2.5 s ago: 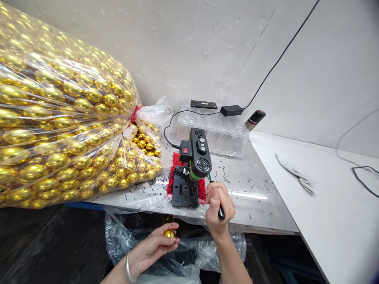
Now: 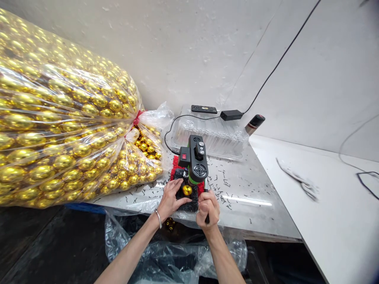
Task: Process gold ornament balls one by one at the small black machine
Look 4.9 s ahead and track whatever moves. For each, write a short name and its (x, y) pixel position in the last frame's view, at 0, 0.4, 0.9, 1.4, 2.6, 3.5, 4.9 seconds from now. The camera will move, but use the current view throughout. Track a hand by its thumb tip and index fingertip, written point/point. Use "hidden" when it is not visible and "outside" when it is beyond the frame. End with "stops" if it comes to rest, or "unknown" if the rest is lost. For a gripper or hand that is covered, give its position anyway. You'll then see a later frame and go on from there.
black machine lever handle: (207, 217) (207, 217) (207, 217) (208, 218) (222, 215) (218, 214) (216, 214)
gold ornament ball: (187, 190) (189, 189) (189, 189) (189, 189) (186, 239) hidden hidden
left hand: (190, 197)/(186, 179) (170, 193)/(169, 175) (185, 163)/(191, 154) (173, 179)/(173, 163) (188, 247)/(192, 228) (184, 161)/(190, 157) unknown
right hand: (204, 204)/(199, 210) (204, 204)/(199, 210) (204, 204)/(199, 210) (205, 204)/(199, 211) (213, 195)/(208, 207) (210, 197)/(206, 208) (210, 197)/(204, 205)

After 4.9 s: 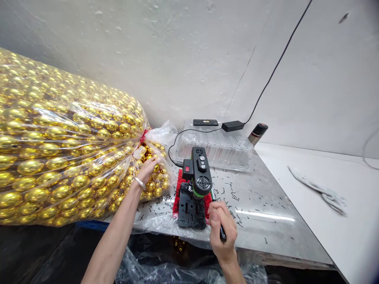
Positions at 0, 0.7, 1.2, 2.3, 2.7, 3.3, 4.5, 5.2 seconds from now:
black machine lever handle: (221, 232) (221, 234) (221, 233) (214, 235) (226, 232) (223, 231) (226, 227) (214, 235)
gold ornament ball: hidden (177, 200) (187, 201) (194, 205) (192, 204) hidden hidden hidden
gold ornament ball: hidden (171, 212) hidden hidden hidden (175, 247) (191, 203) (193, 203)
right hand: (214, 214)/(208, 222) (214, 214)/(210, 226) (213, 214)/(209, 226) (211, 223)/(204, 226) (218, 212)/(212, 226) (216, 212)/(211, 226) (219, 205)/(213, 220) (210, 222)/(204, 226)

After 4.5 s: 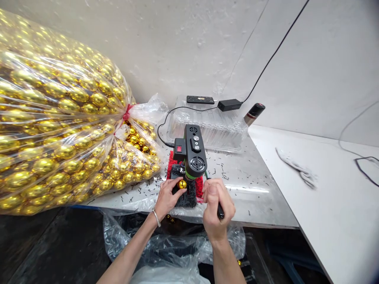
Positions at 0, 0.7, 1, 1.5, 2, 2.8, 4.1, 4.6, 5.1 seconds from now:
black machine lever handle: (219, 210) (204, 214) (212, 216) (214, 213) (212, 214) (211, 214) (219, 211) (217, 212) (216, 213)
gold ornament ball: (182, 185) (184, 185) (183, 187) (176, 251) hidden hidden hidden hidden hidden
left hand: (184, 188)/(183, 178) (187, 190)/(186, 182) (187, 190)/(185, 180) (165, 184)/(165, 171) unknown
right hand: (212, 188)/(205, 203) (201, 202)/(195, 206) (207, 197)/(200, 207) (206, 194)/(201, 204) (205, 194)/(200, 206) (205, 196)/(199, 204) (210, 191)/(204, 204) (210, 193)/(203, 206) (208, 194)/(202, 206)

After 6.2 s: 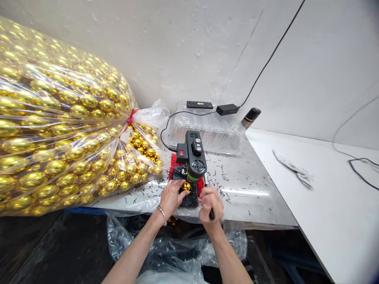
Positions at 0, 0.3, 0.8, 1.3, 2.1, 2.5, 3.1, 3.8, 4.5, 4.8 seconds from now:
black machine lever handle: (211, 212) (219, 208) (216, 210) (221, 206) (212, 212) (207, 211) (222, 206) (216, 208) stops
gold ornament ball: (187, 187) (181, 207) hidden hidden hidden hidden hidden hidden hidden hidden
gold ornament ball: hidden hidden (167, 228) (177, 185) (187, 187) (187, 186) (183, 218) hidden hidden hidden
gold ornament ball: hidden hidden hidden hidden hidden hidden hidden hidden (150, 161) (168, 185)
gold ornament ball: hidden hidden hidden hidden hidden hidden hidden hidden (144, 176) (161, 196)
left hand: (188, 189)/(187, 181) (185, 208)/(182, 205) (173, 233)/(172, 220) (180, 185)/(178, 180) (188, 191)/(187, 182) (188, 190)/(187, 183) (185, 222)/(185, 207) (159, 157)/(157, 154) (157, 165)/(155, 155) (169, 181)/(173, 180)
right hand: (208, 196)/(201, 203) (212, 188)/(206, 199) (209, 193)/(204, 204) (213, 189)/(208, 202) (205, 199)/(201, 205) (203, 202)/(197, 205) (214, 187)/(208, 200) (210, 191)/(206, 205) stops

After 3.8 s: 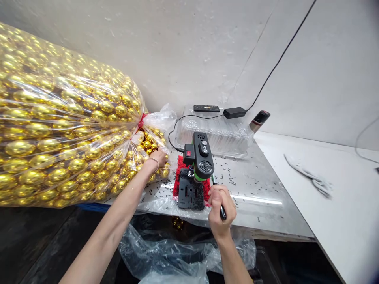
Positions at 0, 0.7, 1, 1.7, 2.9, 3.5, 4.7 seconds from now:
gold ornament ball: hidden (158, 163) (174, 187) (190, 188) (193, 189) (192, 189) hidden
gold ornament ball: hidden (152, 177) (168, 198) hidden hidden hidden (176, 221)
left hand: (166, 160)/(164, 157) (164, 167)/(162, 157) (176, 182)/(179, 182) (192, 189)/(190, 183) (194, 192)/(192, 188) (194, 192)/(193, 187) (176, 221)/(181, 214)

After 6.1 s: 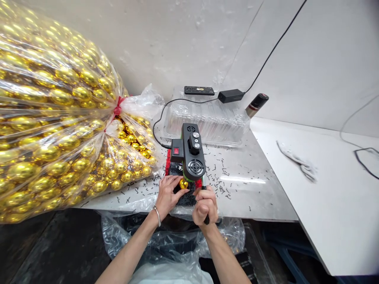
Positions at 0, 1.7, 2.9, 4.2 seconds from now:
black machine lever handle: (206, 217) (216, 215) (215, 218) (224, 214)
left hand: (186, 188)/(185, 179) (155, 162)/(154, 161) (183, 185)/(181, 175) (184, 190)/(180, 180)
right hand: (205, 207)/(196, 208) (207, 196)/(202, 209) (208, 198)/(200, 210) (213, 193)/(206, 208)

